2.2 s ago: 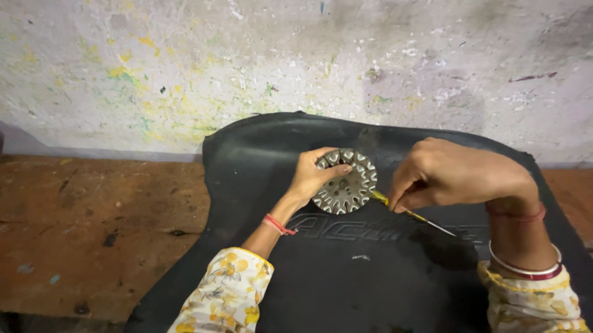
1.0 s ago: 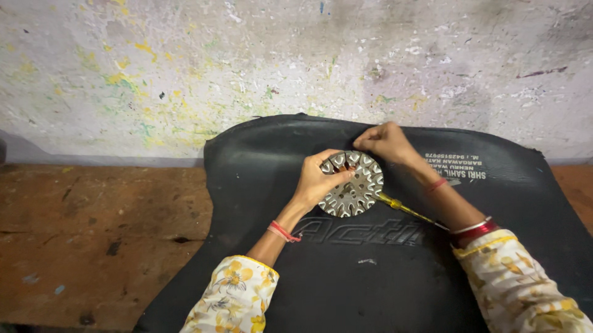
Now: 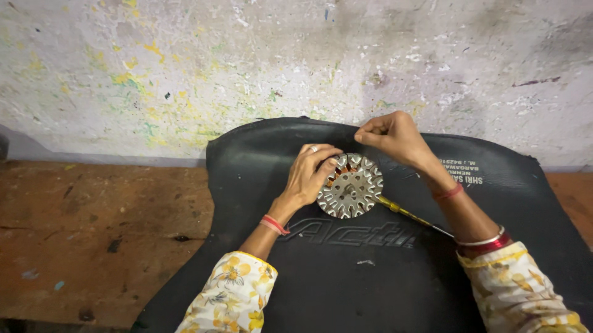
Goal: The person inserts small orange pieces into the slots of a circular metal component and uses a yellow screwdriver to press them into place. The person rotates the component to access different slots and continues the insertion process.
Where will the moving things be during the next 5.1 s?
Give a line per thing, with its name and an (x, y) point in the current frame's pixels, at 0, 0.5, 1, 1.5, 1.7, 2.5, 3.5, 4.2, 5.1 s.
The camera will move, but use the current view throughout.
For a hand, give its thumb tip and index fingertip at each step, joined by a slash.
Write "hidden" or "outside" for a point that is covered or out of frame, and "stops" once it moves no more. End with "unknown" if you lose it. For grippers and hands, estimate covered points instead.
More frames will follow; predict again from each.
left hand: (335, 159)/(336, 153) (333, 156)/(338, 153) (326, 149)/(338, 157) (344, 175)/(345, 163) (352, 185)/(352, 175) (351, 186)/(352, 177) (313, 144)/(343, 146) (347, 177)/(337, 137) (343, 177)/(336, 150)
right hand: (360, 139)/(360, 136) (358, 170)/(351, 163) (372, 200)/(359, 195) (378, 195)/(366, 189) (382, 161)/(376, 155) (367, 139)/(366, 137) (357, 158)/(355, 154) (361, 149)/(361, 146) (359, 181)/(352, 175)

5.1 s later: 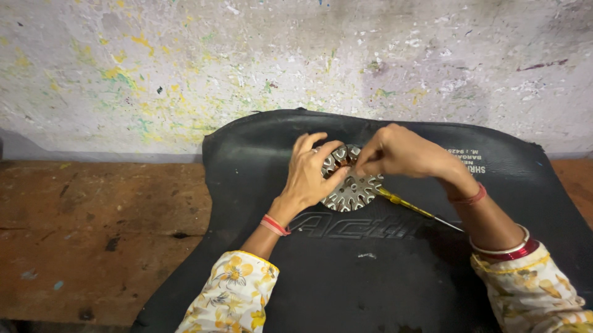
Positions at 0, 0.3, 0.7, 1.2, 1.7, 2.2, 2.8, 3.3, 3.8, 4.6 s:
left hand: (346, 171)/(338, 143) (345, 169)/(341, 146) (353, 166)/(344, 145) (351, 169)/(345, 146) (350, 168)/(345, 147) (347, 167)/(349, 145) (334, 155)/(336, 129) (342, 155)/(342, 142) (334, 145)/(340, 145) (353, 165)/(343, 146)
right hand: (362, 175)/(355, 169) (375, 204)/(362, 199) (383, 212)/(374, 210) (374, 132)/(374, 128) (368, 129)/(369, 126) (360, 150)/(356, 147) (357, 137)/(358, 140) (363, 154)/(357, 149) (370, 198)/(357, 194) (371, 140)/(369, 137)

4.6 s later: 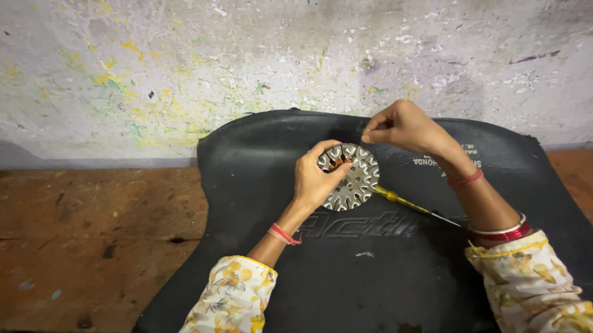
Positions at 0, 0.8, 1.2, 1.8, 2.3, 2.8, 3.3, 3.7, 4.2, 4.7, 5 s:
left hand: (349, 164)/(339, 146) (319, 139)/(347, 143) (338, 152)/(346, 156) (336, 153)/(345, 155) (336, 152)/(347, 150) (322, 145)/(338, 162) (311, 138)/(338, 143) (339, 134)/(350, 128) (326, 145)/(332, 145) (329, 146)/(336, 148) (330, 147)/(337, 148)
right hand: (367, 139)/(365, 135) (361, 155)/(358, 159) (401, 179)/(402, 183) (431, 150)/(429, 147) (346, 129)/(350, 128) (346, 119)/(349, 122) (343, 124)/(345, 126) (344, 118)/(342, 122) (359, 139)/(357, 139) (366, 159)/(358, 154) (369, 168)/(362, 165)

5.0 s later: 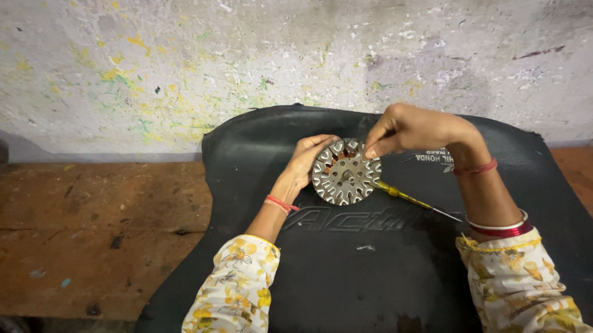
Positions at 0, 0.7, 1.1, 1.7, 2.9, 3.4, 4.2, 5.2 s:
left hand: (333, 139)/(340, 141) (330, 137)/(341, 141) (335, 138)/(346, 142) (353, 163)/(353, 147) (345, 145)/(351, 141) (325, 126)/(336, 131) (326, 127)/(338, 138) (337, 135)/(342, 133)
right hand: (371, 158)/(364, 155) (389, 189)/(382, 188) (406, 185)/(400, 186) (380, 114)/(378, 117) (356, 125)/(354, 128) (355, 130)/(355, 133) (361, 156)/(356, 156) (370, 183)/(369, 185)

